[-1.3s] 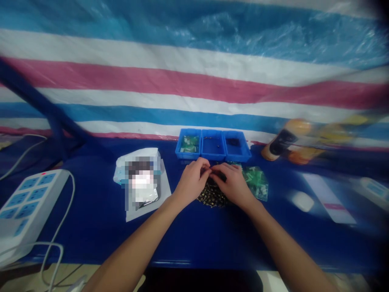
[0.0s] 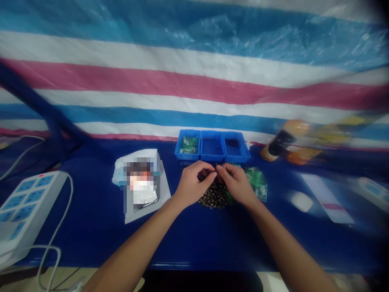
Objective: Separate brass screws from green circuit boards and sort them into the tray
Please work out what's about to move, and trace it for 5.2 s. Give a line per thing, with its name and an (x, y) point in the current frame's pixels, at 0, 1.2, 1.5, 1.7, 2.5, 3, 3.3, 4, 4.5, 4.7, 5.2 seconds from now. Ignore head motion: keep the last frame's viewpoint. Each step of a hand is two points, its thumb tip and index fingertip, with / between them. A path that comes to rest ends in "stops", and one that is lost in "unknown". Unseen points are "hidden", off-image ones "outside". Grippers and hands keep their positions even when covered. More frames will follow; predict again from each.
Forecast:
left hand: (214, 173)/(215, 171) (206, 170)/(205, 168) (207, 171)/(206, 172) (209, 172)/(207, 170) (211, 173)/(207, 169) (207, 171)/(207, 172) (204, 175)/(206, 174) (213, 169)/(215, 168) (213, 168)/(210, 170) (213, 167)/(209, 171) (195, 155)/(205, 166)
right hand: (218, 167)/(222, 181) (221, 166)/(218, 164) (220, 166)/(218, 165) (220, 167)/(217, 165) (220, 166)/(218, 165) (219, 167)/(217, 165) (220, 167)/(217, 165) (217, 173)/(212, 171) (216, 171)/(212, 170) (216, 172)/(212, 172) (215, 169)/(218, 180)

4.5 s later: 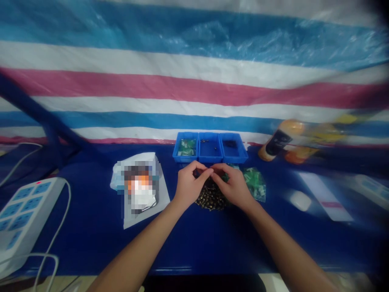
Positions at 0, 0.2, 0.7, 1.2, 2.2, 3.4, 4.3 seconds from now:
left hand: (211, 170)/(207, 173) (211, 169)/(207, 174) (193, 158)/(202, 168) (200, 169)/(203, 166) (207, 172)/(208, 173) (139, 206)/(128, 198) (200, 181)/(205, 177)
right hand: (213, 173)/(210, 172) (213, 174)/(210, 174) (213, 172)/(216, 182) (223, 168)/(218, 162) (221, 171)/(216, 166) (220, 164)/(222, 154) (220, 174)/(213, 172)

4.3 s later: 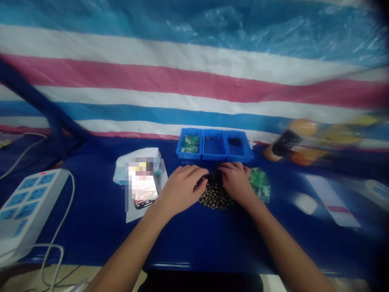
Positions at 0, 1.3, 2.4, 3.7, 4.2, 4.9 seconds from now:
left hand: (204, 180)/(209, 175) (208, 178)/(211, 178) (208, 177)/(211, 177) (205, 170)/(208, 178) (208, 173)/(208, 179) (204, 180)/(205, 179)
right hand: (224, 173)/(216, 171) (221, 170)/(215, 169) (221, 170)/(217, 173) (216, 169)/(216, 178) (224, 162)/(224, 154) (211, 182)/(210, 177)

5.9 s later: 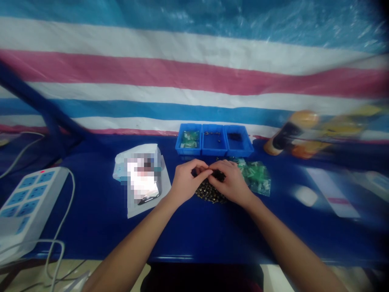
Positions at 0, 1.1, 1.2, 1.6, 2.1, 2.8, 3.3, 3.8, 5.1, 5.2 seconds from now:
small brass screw: (210, 169) (212, 166) (217, 161) hidden hidden hidden hidden hidden hidden hidden
left hand: (210, 171)/(208, 169) (210, 169)/(210, 169) (207, 167)/(209, 169) (200, 166)/(203, 165) (196, 170)/(199, 163) (197, 171)/(204, 170) (197, 170)/(204, 171) (197, 171)/(204, 171) (199, 169)/(201, 170) (199, 170)/(201, 170)
right hand: (210, 175)/(208, 173) (215, 166)/(214, 172) (216, 164)/(221, 177) (225, 157)/(224, 155) (215, 171)/(212, 167) (213, 174)/(209, 173) stops

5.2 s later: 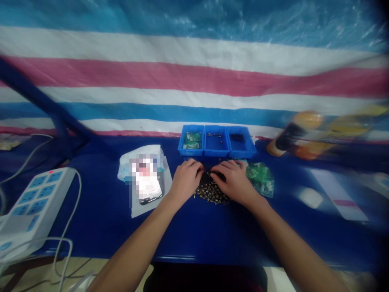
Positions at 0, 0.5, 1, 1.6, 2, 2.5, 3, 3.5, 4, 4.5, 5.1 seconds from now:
left hand: (201, 170)/(203, 171) (201, 170)/(203, 169) (207, 170)/(208, 167) (209, 170)/(208, 160) (207, 166)/(206, 162) (204, 165)/(205, 164) (200, 171)/(203, 167) (201, 170)/(205, 170) (195, 178)/(205, 173) (190, 168)/(198, 167) (194, 172)/(201, 170)
right hand: (214, 174)/(212, 173) (214, 174)/(212, 174) (214, 172)/(211, 169) (215, 171)/(210, 169) (215, 171)/(220, 180) (220, 163)/(225, 148) (217, 174)/(214, 170) (217, 173)/(214, 169) (220, 171)/(214, 170) (201, 175)/(208, 171) (208, 172)/(208, 174)

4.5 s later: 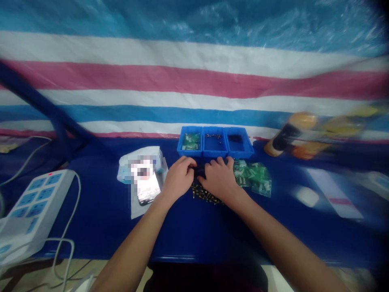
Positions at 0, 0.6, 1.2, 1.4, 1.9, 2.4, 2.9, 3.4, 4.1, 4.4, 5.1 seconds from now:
small brass screw: hidden hidden (202, 165) (210, 167) (210, 168) (208, 166) (208, 167) (208, 170) (207, 170) (207, 170) (218, 161)
left hand: (189, 169)/(196, 168) (193, 173)/(199, 171) (196, 170)/(202, 169) (208, 172)/(210, 169) (210, 174)/(212, 177) (207, 167)/(204, 166) (207, 168)/(204, 170) (208, 170)/(203, 171) (208, 169)/(201, 170) (208, 170)/(201, 171) (205, 166)/(197, 169)
right hand: (199, 176)/(206, 172) (207, 173)/(207, 175) (208, 168)/(204, 167) (213, 169)/(211, 166) (214, 169)/(211, 166) (210, 170)/(209, 168) (210, 171)/(208, 170) (209, 173)/(208, 172) (208, 174)/(208, 174) (206, 176)/(208, 175) (218, 163)/(221, 176)

